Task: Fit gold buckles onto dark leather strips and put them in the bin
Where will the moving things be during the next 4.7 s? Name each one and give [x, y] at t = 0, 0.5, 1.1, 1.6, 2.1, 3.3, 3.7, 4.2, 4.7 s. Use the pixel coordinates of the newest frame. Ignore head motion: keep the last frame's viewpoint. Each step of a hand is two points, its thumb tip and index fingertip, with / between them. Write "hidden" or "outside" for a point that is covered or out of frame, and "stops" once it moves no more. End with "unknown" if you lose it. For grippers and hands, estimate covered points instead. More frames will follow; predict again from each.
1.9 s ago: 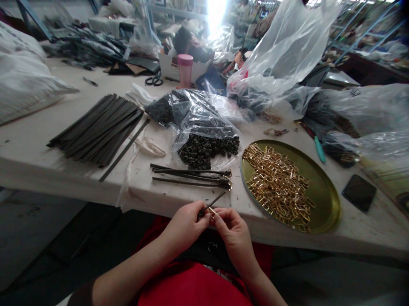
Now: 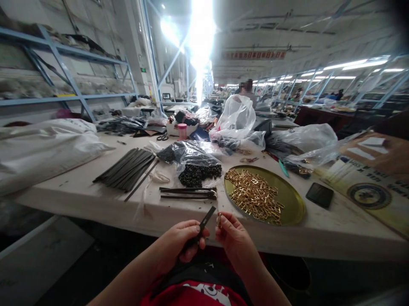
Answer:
dark leather strip: [201, 228] [203, 243] [196, 214] [197, 204] [202, 215] [208, 217] [205, 214] [205, 220] [207, 228]
gold buckle: [219, 220] [223, 224] [206, 206] [205, 201] [207, 213] [207, 219] [203, 216] [204, 219] [208, 226]
left hand: [203, 227]/[207, 234] [206, 242]/[214, 245] [196, 214]/[198, 224] [194, 204]/[193, 211] [201, 211]/[199, 220] [210, 214]/[205, 223] [206, 215]/[201, 222] [205, 222]/[202, 224] [209, 228]/[205, 233]
right hand: [222, 218]/[221, 216] [226, 221]/[226, 218] [207, 203]/[209, 203] [208, 197]/[207, 200] [209, 209]/[210, 210] [212, 218]/[213, 221] [207, 213]/[206, 215] [206, 218]/[205, 219] [209, 228]/[213, 230]

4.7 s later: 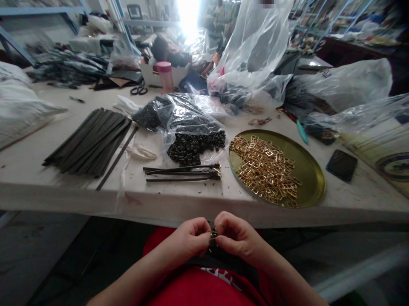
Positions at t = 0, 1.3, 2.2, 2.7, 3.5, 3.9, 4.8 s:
dark leather strip: [212, 235] hidden [204, 225] [193, 196] [198, 189] [198, 205] [200, 211]
small dark keeper loop: hidden hidden hidden [196, 160] [202, 187] [207, 198] [202, 205]
left hand: [216, 237]/[209, 241] [205, 223]/[207, 232] [206, 225]/[212, 224] [193, 192]/[193, 201] [199, 190]/[199, 198] [206, 201]/[207, 209] [198, 205]/[198, 188]
right hand: [216, 239]/[222, 240] [213, 233]/[202, 219] [204, 217]/[205, 209] [199, 161]/[197, 164] [203, 188]/[208, 191] [208, 200]/[209, 194] [201, 205]/[197, 200]

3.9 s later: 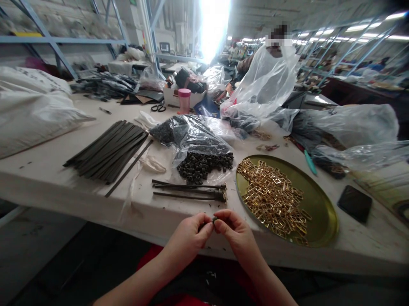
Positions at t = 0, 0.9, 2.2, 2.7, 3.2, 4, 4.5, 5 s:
dark leather strip: [204, 226] [206, 234] [208, 257] [208, 261] [211, 264] [214, 257] [207, 251] [207, 260]
gold buckle: hidden hidden [227, 252] [225, 253] [229, 264] [228, 257] [218, 249] [219, 259]
small dark keeper loop: [215, 220] [208, 227] hidden hidden hidden hidden hidden hidden
left hand: [214, 224]/[213, 232] [204, 226]/[204, 207] [216, 270]/[220, 251] [212, 264]/[215, 259] [213, 273]/[208, 290] [221, 265]/[220, 276] [212, 258]/[201, 267] [209, 266]/[201, 280]
right hand: [216, 222]/[217, 217] [208, 227]/[203, 221] [211, 254]/[216, 257] [213, 257]/[212, 256] [216, 262]/[211, 257] [220, 256]/[213, 250] [224, 251]/[219, 242] [222, 262]/[216, 252]

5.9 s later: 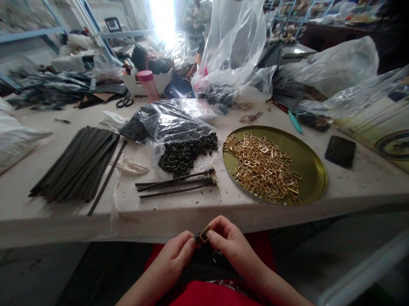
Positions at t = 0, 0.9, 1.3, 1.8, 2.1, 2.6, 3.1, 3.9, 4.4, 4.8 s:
dark leather strip: [197, 239] [190, 187] [178, 190] stops
dark leather strip: [107, 178] [107, 178] [109, 174] [196, 226] [204, 243] [208, 233] [205, 231] [201, 242] [189, 221] [183, 206]
left hand: [197, 239]/[195, 255] [182, 190]/[182, 191] [99, 183]/[96, 188] [167, 262]/[165, 261] [205, 255]/[202, 254] [210, 241]/[206, 236] [207, 233]/[204, 232] [196, 251]/[200, 253] [188, 219]/[188, 224] [181, 203]/[180, 206]
right hand: [206, 231]/[210, 235] [203, 191]/[201, 175] [203, 192]/[206, 172] [224, 200]/[229, 211] [212, 227]/[216, 246] [210, 217]/[214, 218] [206, 224]/[207, 235] [205, 226]/[203, 225] [216, 163]/[215, 161] [208, 153]/[209, 155]

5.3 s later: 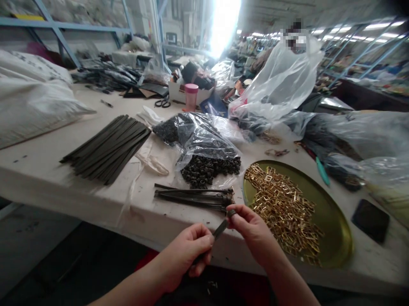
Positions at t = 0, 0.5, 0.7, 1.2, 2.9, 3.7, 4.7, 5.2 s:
dark leather strip: [213, 237] [216, 254] [219, 253] [216, 256] hidden [218, 232] [212, 231] [210, 235]
small dark keeper loop: [230, 213] [232, 241] [231, 242] [221, 253] hidden hidden hidden hidden
gold buckle: hidden hidden hidden hidden [266, 196] [226, 239] [224, 242] [219, 245]
left hand: [216, 237]/[210, 243] [219, 256]/[212, 260] [218, 257]/[213, 260] [214, 258]/[210, 263] unknown
right hand: [231, 215]/[228, 211] [235, 241]/[234, 248] [235, 241]/[231, 236] [224, 253]/[221, 245] [269, 201]/[262, 199] [231, 239]/[225, 232] [228, 234]/[221, 224] [224, 243]/[221, 238]

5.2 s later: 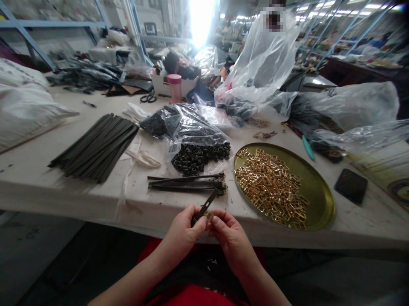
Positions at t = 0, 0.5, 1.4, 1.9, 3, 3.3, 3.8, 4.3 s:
dark leather strip: [200, 213] [202, 222] [197, 216] [205, 222] [206, 222] [207, 227] [212, 239] [208, 239]
gold buckle: [209, 221] [210, 221] [219, 209] [213, 220] [209, 226] [208, 229] [210, 242] [213, 240]
left hand: [208, 218]/[209, 221] [210, 229]/[206, 233] [200, 220]/[198, 230] [208, 226]/[210, 229] [206, 225]/[200, 231] [207, 228]/[201, 233] [212, 240]/[207, 246] [212, 243]/[211, 251]
right hand: [213, 218]/[211, 215] [214, 222]/[213, 214] [221, 208]/[217, 200] [215, 220]/[212, 213] [220, 230]/[210, 224] [212, 242]/[207, 231] [218, 243]/[221, 243] [216, 240]/[221, 235]

